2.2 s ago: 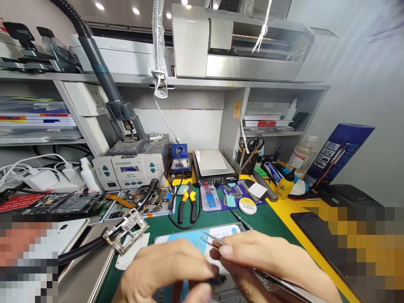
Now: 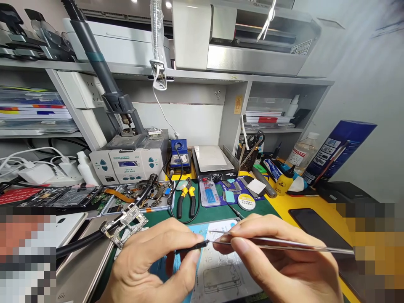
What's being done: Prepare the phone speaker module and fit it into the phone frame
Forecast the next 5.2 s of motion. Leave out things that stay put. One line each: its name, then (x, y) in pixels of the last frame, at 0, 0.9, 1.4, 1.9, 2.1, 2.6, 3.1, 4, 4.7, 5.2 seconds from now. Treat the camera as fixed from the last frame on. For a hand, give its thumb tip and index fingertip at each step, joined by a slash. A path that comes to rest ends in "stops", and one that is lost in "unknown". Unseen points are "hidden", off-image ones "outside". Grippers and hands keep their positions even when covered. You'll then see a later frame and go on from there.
small black phone speaker module: (193, 247) (195, 245) (192, 244) (192, 241) (191, 238) (191, 237) (191, 238) stops
long metal tweezers: (281, 243) (287, 250) (287, 265) (246, 275) (240, 271) (239, 271) (285, 261) (286, 264) (264, 275) (283, 255)
left hand: (189, 249)/(206, 248) (189, 245)/(202, 241) (190, 245)/(202, 246) (194, 246)/(202, 251) (198, 242)/(200, 254) (205, 239)/(202, 230) (189, 240)/(203, 236) (186, 241)/(201, 240) (186, 242)/(200, 239) (185, 240)/(196, 244)
right hand: (231, 242)/(229, 240) (237, 242)/(232, 241) (239, 253)/(235, 245) (236, 270)/(220, 257) (232, 277)/(217, 259) (232, 275)/(215, 257) (236, 248)/(233, 234) (234, 252)/(222, 252) (225, 263)/(216, 255) (231, 249)/(220, 250)

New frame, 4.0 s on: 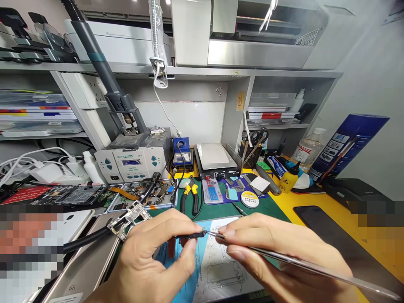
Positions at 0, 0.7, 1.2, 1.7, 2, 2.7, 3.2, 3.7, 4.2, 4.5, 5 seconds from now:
long metal tweezers: (290, 261) (267, 271) (287, 252) (280, 237) (282, 241) (278, 235) (288, 262) (274, 273) (274, 271) (283, 231) (280, 239)
left hand: (189, 237)/(203, 236) (189, 239)/(202, 236) (188, 236)/(199, 240) (188, 240)/(198, 241) (188, 239)/(199, 240) (189, 242)/(200, 246) (192, 240)/(203, 240) (194, 236)/(203, 239) (194, 239)/(202, 245) stops
right hand: (236, 248)/(224, 248) (227, 259)/(218, 251) (234, 246)/(223, 246) (231, 240)/(223, 237) (232, 242)/(222, 243) (231, 240)/(224, 238) (232, 249)/(219, 245) (229, 256)/(219, 251) (229, 250)/(219, 244) (234, 228)/(228, 236) (231, 238)/(223, 241)

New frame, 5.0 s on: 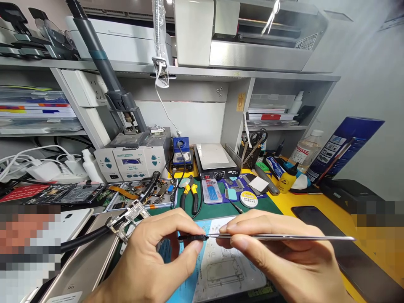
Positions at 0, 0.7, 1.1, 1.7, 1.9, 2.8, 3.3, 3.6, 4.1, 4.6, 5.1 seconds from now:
long metal tweezers: (280, 237) (276, 269) (261, 274) (286, 263) (287, 261) (285, 262) (280, 266) (283, 264) (285, 263) (290, 251) (286, 246)
right hand: (232, 237)/(224, 239) (231, 258)/(222, 256) (235, 264)/(223, 258) (240, 245)/(230, 244) (243, 247)/(232, 249) (238, 245)/(225, 239) (234, 248)/(221, 246) (238, 246)/(226, 244) (236, 247)/(222, 242) (236, 239)/(224, 239) (238, 241)/(229, 239)

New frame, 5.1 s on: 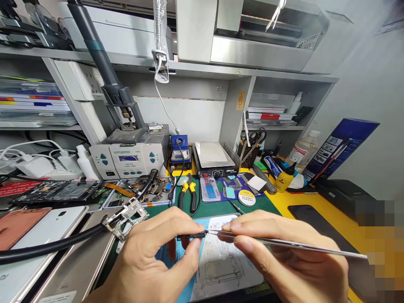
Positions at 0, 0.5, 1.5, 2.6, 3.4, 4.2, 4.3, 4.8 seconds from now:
long metal tweezers: (287, 244) (286, 245) (268, 219) (269, 222) (272, 224) (259, 219) stops
right hand: (238, 239)/(230, 238) (235, 240)/(228, 241) (238, 220)/(231, 224) (237, 226)/(228, 226) (238, 226)/(231, 226) (236, 217)/(231, 218) (235, 220)/(230, 221) (235, 222)/(227, 223)

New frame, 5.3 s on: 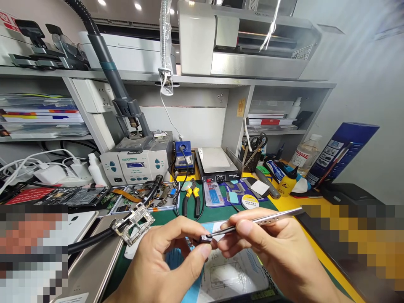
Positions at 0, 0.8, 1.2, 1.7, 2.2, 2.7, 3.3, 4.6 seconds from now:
right hand: (237, 221)/(228, 224) (236, 217)/(227, 225) (238, 211)/(228, 220) (237, 218)/(229, 222) (238, 216)/(228, 221) (234, 216)/(225, 221) (235, 214)/(226, 219) (237, 211)/(229, 217)

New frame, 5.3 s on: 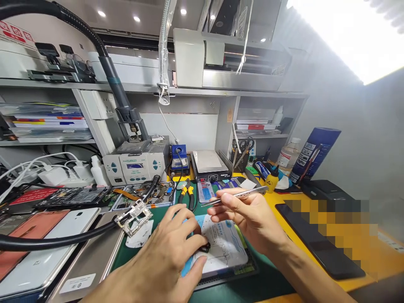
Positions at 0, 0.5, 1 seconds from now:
long metal tweezers: (236, 196) (242, 201) (243, 190)
left hand: (204, 250)/(210, 251) (209, 219)/(205, 223) outside
right hand: (222, 195)/(217, 196) (222, 209)/(216, 201) (223, 189)/(219, 190)

